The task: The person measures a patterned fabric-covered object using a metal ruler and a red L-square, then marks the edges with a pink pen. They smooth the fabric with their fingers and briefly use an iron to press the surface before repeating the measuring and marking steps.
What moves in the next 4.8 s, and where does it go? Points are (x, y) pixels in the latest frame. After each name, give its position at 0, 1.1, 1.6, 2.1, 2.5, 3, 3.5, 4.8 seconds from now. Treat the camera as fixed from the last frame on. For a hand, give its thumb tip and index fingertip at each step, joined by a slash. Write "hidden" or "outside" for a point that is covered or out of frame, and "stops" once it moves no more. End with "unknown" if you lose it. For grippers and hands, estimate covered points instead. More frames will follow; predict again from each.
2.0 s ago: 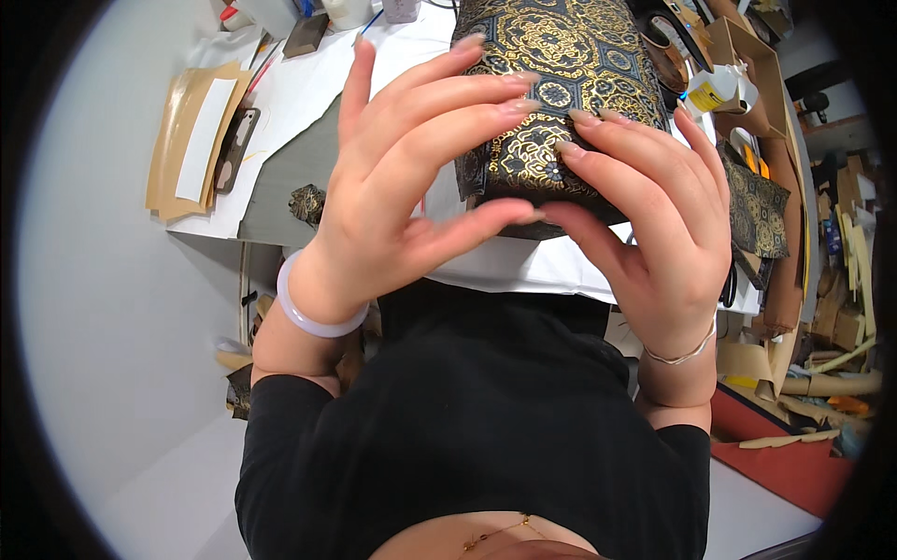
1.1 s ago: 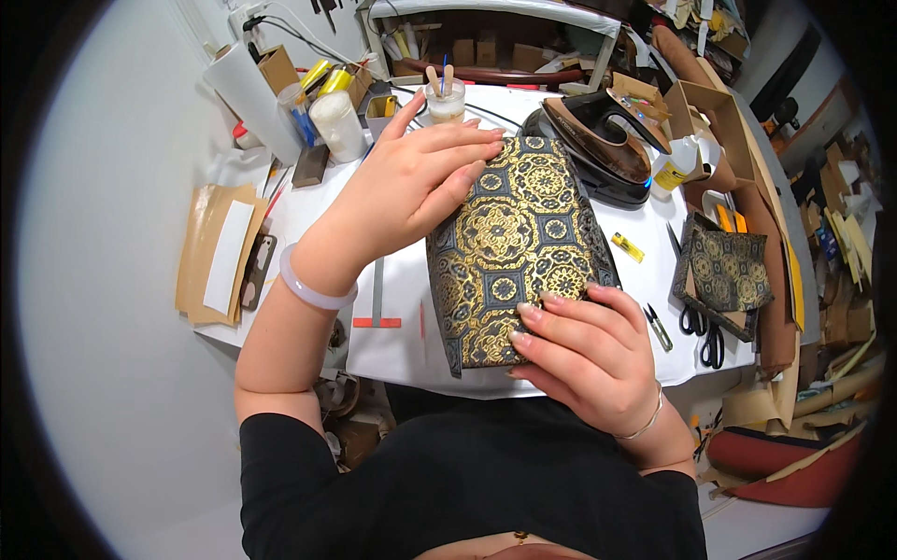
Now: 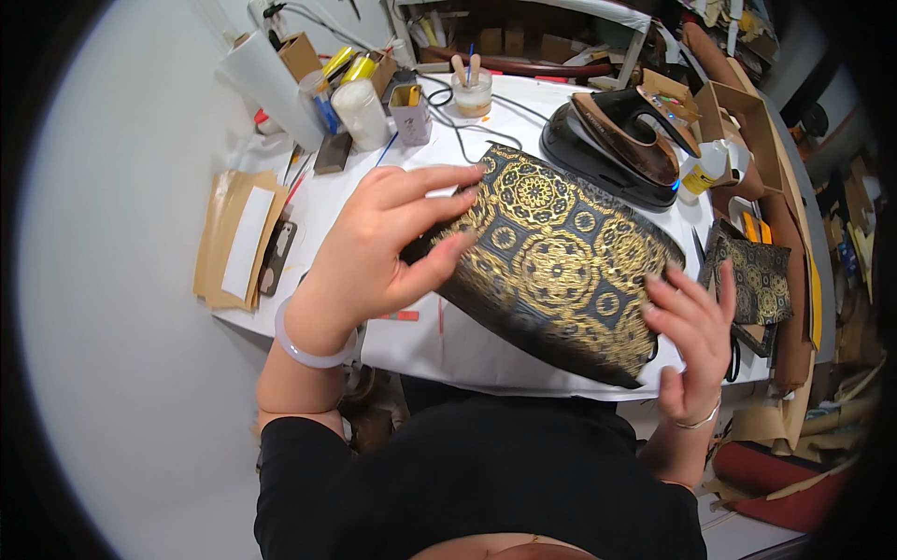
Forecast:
black and gold patterned fabric-covered box: (549, 266) (573, 263) (577, 271) (574, 288) (573, 274) (575, 275) (565, 273) (559, 271)
left hand: (458, 241)/(468, 206) (427, 259)/(474, 225) (425, 319)/(470, 264) (403, 366)/(452, 329) (391, 332)/(450, 269) (396, 349)/(454, 285) (402, 371)/(455, 302) (425, 353)/(460, 268)
right hand: (658, 360)/(648, 310) (712, 330)/(675, 271) (713, 340)/(675, 272) (715, 346)/(675, 274) (713, 347)/(675, 275) (711, 345)/(675, 277) (702, 342)/(669, 273) (700, 348)/(668, 273)

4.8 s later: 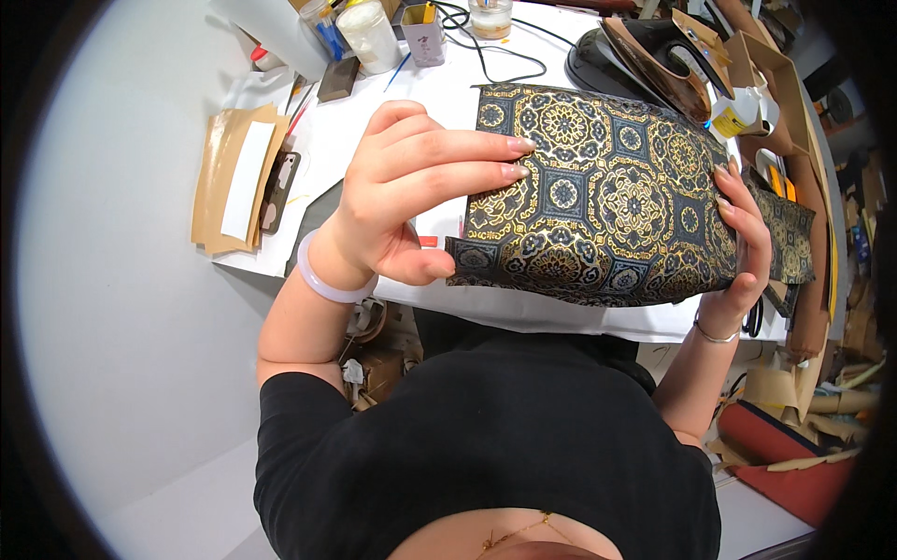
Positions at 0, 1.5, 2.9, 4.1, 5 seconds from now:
black and gold patterned fabric-covered box: (596, 193) (596, 201) (606, 193) (550, 211) (593, 188)
left hand: (461, 271)/(498, 173) (436, 244)/(454, 175) (478, 319)/(490, 213) (437, 345)/(496, 207) (379, 265)/(447, 127)
right hand: (754, 287)/(718, 203) (751, 266)/(717, 199) (762, 268)/(733, 199) unknown

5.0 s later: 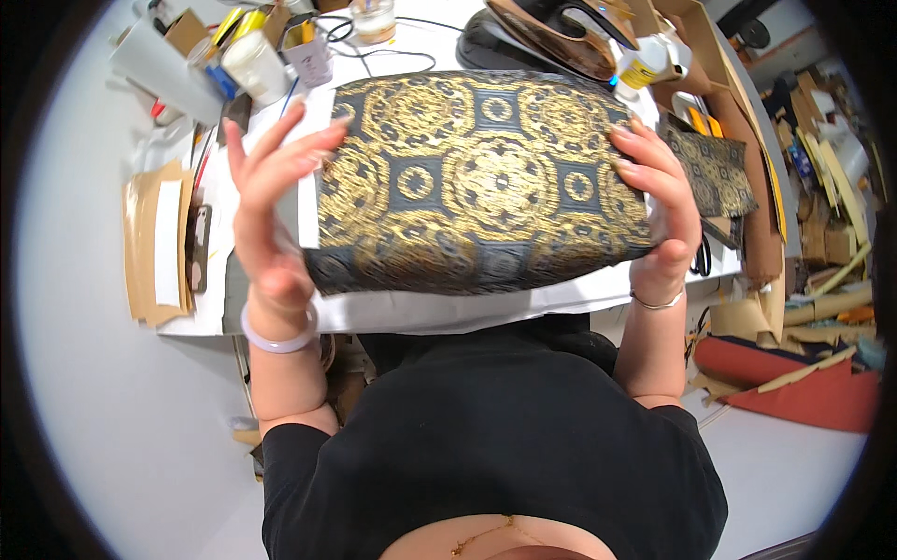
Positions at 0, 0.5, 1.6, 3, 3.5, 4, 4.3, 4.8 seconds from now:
black and gold patterned fabric-covered box: (479, 182) (518, 209) (492, 216) (494, 188) (495, 181) (488, 179) (483, 180) (474, 173)
left hand: (275, 321)/(318, 155) (551, 372)/(526, 226) (451, 277)/(440, 238) (493, 294)/(498, 272) (494, 302)/(499, 268) (486, 297)/(490, 271) (468, 290)/(471, 267) (449, 287)/(448, 258)
right hand: (678, 251)/(619, 164) (609, 366)/(600, 236) (512, 278)/(508, 260) (561, 284)/(581, 272) (545, 285)/(561, 271) (530, 291)/(543, 273) (519, 292)/(535, 277) (503, 288)/(512, 276)

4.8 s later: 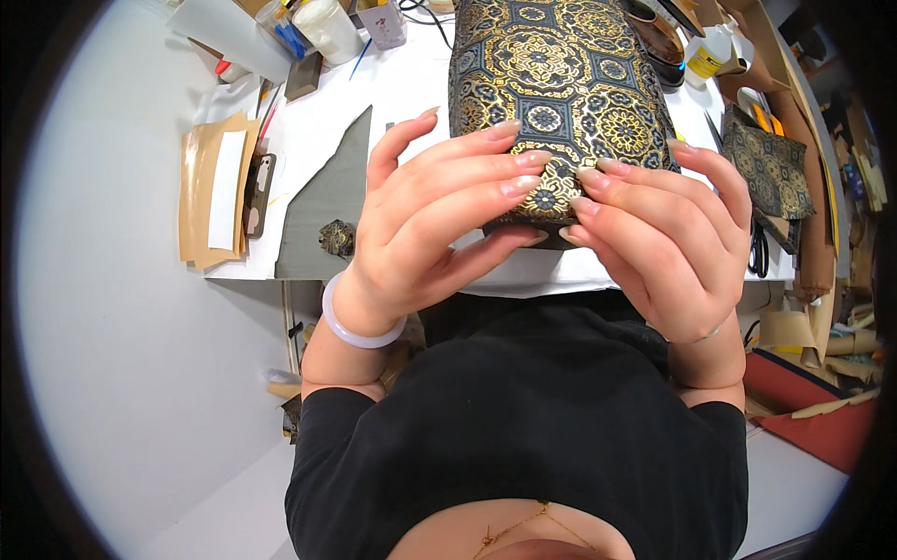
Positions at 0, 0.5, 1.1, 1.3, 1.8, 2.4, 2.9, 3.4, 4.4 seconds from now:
black and gold patterned fabric-covered box: (558, 109) (561, 115) (562, 121) (564, 122) (575, 119) (575, 125) (575, 128) (555, 123) (540, 124)
left hand: (523, 227)/(530, 183) (541, 241)/(535, 226) (524, 249)/(524, 206) (524, 249)/(521, 209) (520, 227)/(519, 201) (514, 203)/(520, 180) (523, 264)/(519, 191) (490, 253)/(481, 200) (525, 289)/(500, 175)
right hand: (579, 229)/(592, 210) (592, 252)/(610, 218) (622, 251)/(647, 205) (635, 247)/(655, 214) (644, 224)/(662, 202) (660, 207)/(671, 192) (649, 274)/(665, 203) (571, 288)/(591, 196) (565, 243)/(575, 184)

